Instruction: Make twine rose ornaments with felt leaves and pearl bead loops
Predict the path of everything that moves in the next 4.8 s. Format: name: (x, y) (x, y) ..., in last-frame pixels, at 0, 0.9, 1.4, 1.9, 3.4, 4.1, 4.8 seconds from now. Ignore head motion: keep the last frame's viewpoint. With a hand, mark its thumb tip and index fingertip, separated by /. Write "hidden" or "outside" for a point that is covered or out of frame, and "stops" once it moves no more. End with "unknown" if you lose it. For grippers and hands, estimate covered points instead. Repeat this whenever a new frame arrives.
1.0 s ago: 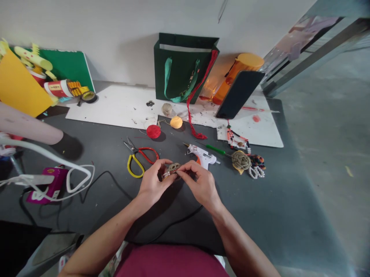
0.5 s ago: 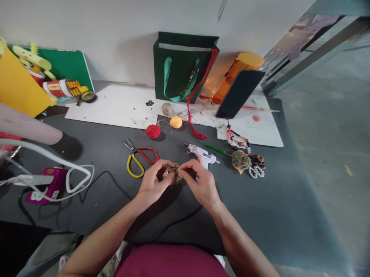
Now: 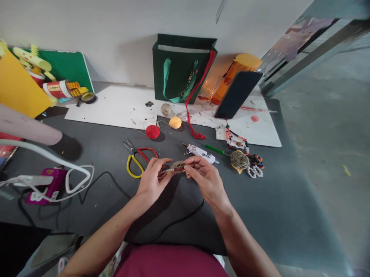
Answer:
twine rose ornament with yellow felt leaves and pearl loop: (175, 168) (171, 168) (168, 171) (165, 174) (176, 176) (173, 181) (175, 178)
left hand: (171, 173)/(171, 163) (151, 188)/(163, 191) unknown
right hand: (185, 166)/(186, 163) (177, 167)/(176, 164) (176, 169)/(174, 166) (178, 170)/(176, 166) (183, 171)/(180, 175) (180, 177)/(178, 175) (177, 177)/(179, 174)

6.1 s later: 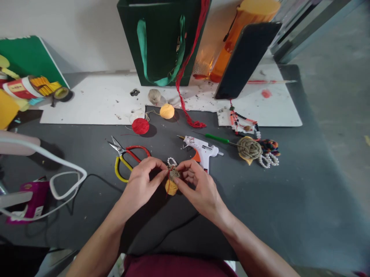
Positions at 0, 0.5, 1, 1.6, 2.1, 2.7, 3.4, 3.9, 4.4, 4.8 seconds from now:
twine rose ornament with yellow felt leaves and pearl loop: (173, 178) (172, 178) (168, 178) (166, 180) (164, 186) (164, 188) stops
left hand: (165, 170)/(166, 173) (165, 172)/(166, 171) (159, 173)/(160, 176) (156, 176)/(158, 178) (157, 178)/(159, 179) (157, 180)/(160, 184) stops
right hand: (174, 176)/(176, 173) (174, 177)/(176, 173) (171, 181)/(170, 171) (167, 183)/(168, 174) (169, 181)/(165, 179) (167, 181)/(165, 182) stops

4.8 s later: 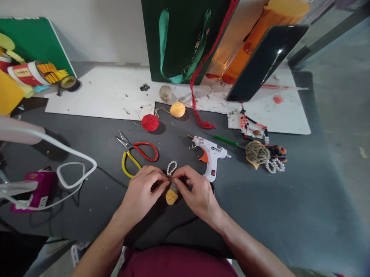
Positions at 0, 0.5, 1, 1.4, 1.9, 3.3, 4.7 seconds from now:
left hand: (166, 180)/(167, 184) (164, 181)/(163, 186) (162, 185)/(163, 191) (164, 184)/(164, 189) (166, 185)/(165, 190) (165, 190)/(164, 197) (168, 184)/(167, 189)
right hand: (176, 177)/(174, 181) (175, 178)/(171, 183) (174, 180)/(170, 184) (174, 183)/(171, 187) (176, 185)/(171, 190) (176, 187)/(175, 192) (176, 188)/(175, 191)

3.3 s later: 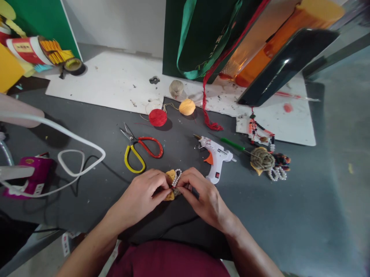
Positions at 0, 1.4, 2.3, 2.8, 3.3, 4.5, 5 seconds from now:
twine rose ornament with yellow felt leaves and pearl loop: (173, 185) (173, 192) (174, 193) (173, 193) (176, 196) (177, 201) (178, 206)
left hand: (168, 188)/(166, 195) (172, 182)/(171, 187) (173, 185)/(170, 189) (171, 185)/(169, 190) (171, 188)/(170, 194) (177, 193)/(178, 189) (178, 189)/(177, 191)

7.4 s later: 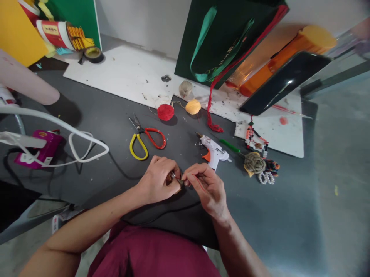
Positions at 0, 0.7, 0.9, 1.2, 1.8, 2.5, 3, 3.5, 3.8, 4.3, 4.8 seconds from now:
twine rose ornament with yellow felt leaves and pearl loop: (178, 182) (176, 183) (178, 183) (177, 179) (179, 175) (178, 180) (177, 177) (179, 190) (180, 192) (177, 181) (173, 179)
left hand: (177, 179)/(177, 180) (175, 179)/(178, 181) (177, 179)/(181, 178) (176, 180)/(184, 163) (176, 165)/(178, 155) (175, 164)/(177, 159) (177, 177)/(180, 166) (183, 186)/(181, 182) (180, 188)/(179, 186) (172, 170)/(177, 169) (177, 164)/(178, 158)
right hand: (187, 174)/(189, 179) (188, 172)/(189, 178) (189, 169)/(190, 174) (193, 166)/(191, 168) (184, 169)/(182, 163) (184, 170)/(179, 169) (188, 167)/(182, 169) (192, 170)/(185, 177) (192, 168)/(189, 178) (189, 163)/(183, 171) (179, 169)/(178, 167)

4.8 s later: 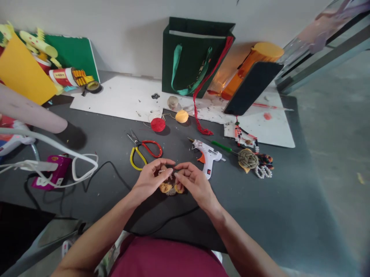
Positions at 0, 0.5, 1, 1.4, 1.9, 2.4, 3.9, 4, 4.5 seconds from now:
twine rose ornament with yellow felt leaves and pearl loop: (171, 184) (173, 179) (173, 186) (175, 185) (179, 183) (180, 191) (176, 185) stops
left hand: (173, 169)/(174, 164) (174, 178)/(173, 168) (175, 180)/(175, 181) (177, 174)/(172, 176) (174, 180)/(176, 173) (180, 181)/(178, 183) (173, 174)/(174, 177) stops
right hand: (175, 174)/(175, 172) (175, 170)/(175, 173) (176, 171)/(171, 171) (182, 167)/(180, 158) (185, 170)/(178, 170) (185, 169)/(177, 170) (178, 170)/(176, 172) stops

